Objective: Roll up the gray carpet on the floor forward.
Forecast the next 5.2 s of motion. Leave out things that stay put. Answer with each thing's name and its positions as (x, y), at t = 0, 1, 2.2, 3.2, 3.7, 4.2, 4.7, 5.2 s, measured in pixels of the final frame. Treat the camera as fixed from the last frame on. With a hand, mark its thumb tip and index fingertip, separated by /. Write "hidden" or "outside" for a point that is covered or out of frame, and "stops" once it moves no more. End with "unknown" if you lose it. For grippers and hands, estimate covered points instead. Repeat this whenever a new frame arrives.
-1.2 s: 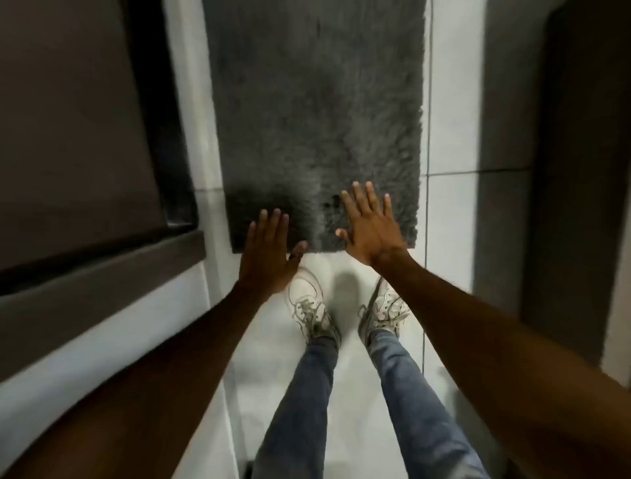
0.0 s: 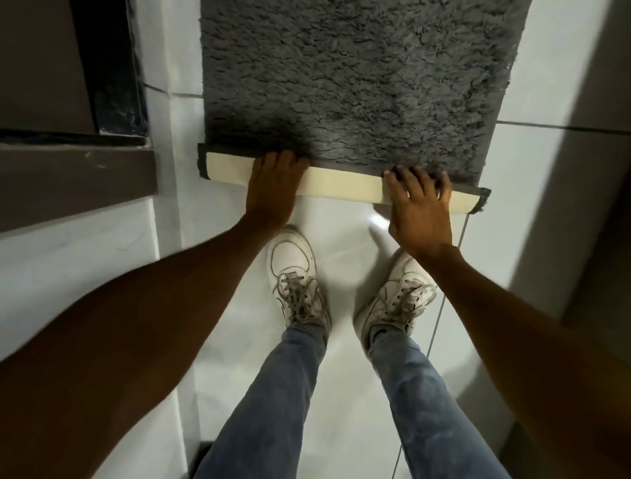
gray shaggy carpet with cream backing: (350, 109) (357, 121) (374, 126) (382, 121) (383, 114) (385, 105) (384, 119) (382, 114)
left hand: (287, 180)/(300, 164) (314, 170)/(306, 149) (341, 233)/(330, 194) (339, 223)/(340, 182) (349, 189)/(344, 153) (359, 200)/(345, 154) (371, 179)/(353, 141) (356, 179)/(348, 125)
right hand: (401, 206)/(395, 172) (361, 213)/(373, 175) (387, 219)/(392, 188) (396, 233)/(394, 189) (382, 216)/(403, 172) (393, 203)/(393, 152) (406, 223)/(418, 181) (418, 180)/(419, 116)

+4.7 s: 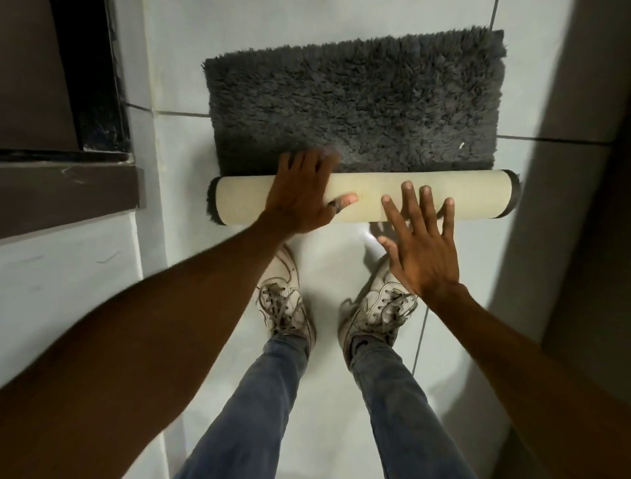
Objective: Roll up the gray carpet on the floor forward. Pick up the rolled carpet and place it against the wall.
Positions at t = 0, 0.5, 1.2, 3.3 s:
gray shaggy carpet with cream backing: (359, 138) (359, 133) (368, 173) hidden
left hand: (347, 194)/(331, 159) (335, 195)/(325, 144) (363, 186)/(336, 144) unknown
right hand: (382, 237)/(393, 196) (395, 196)/(391, 135) (384, 219)/(396, 190) unknown

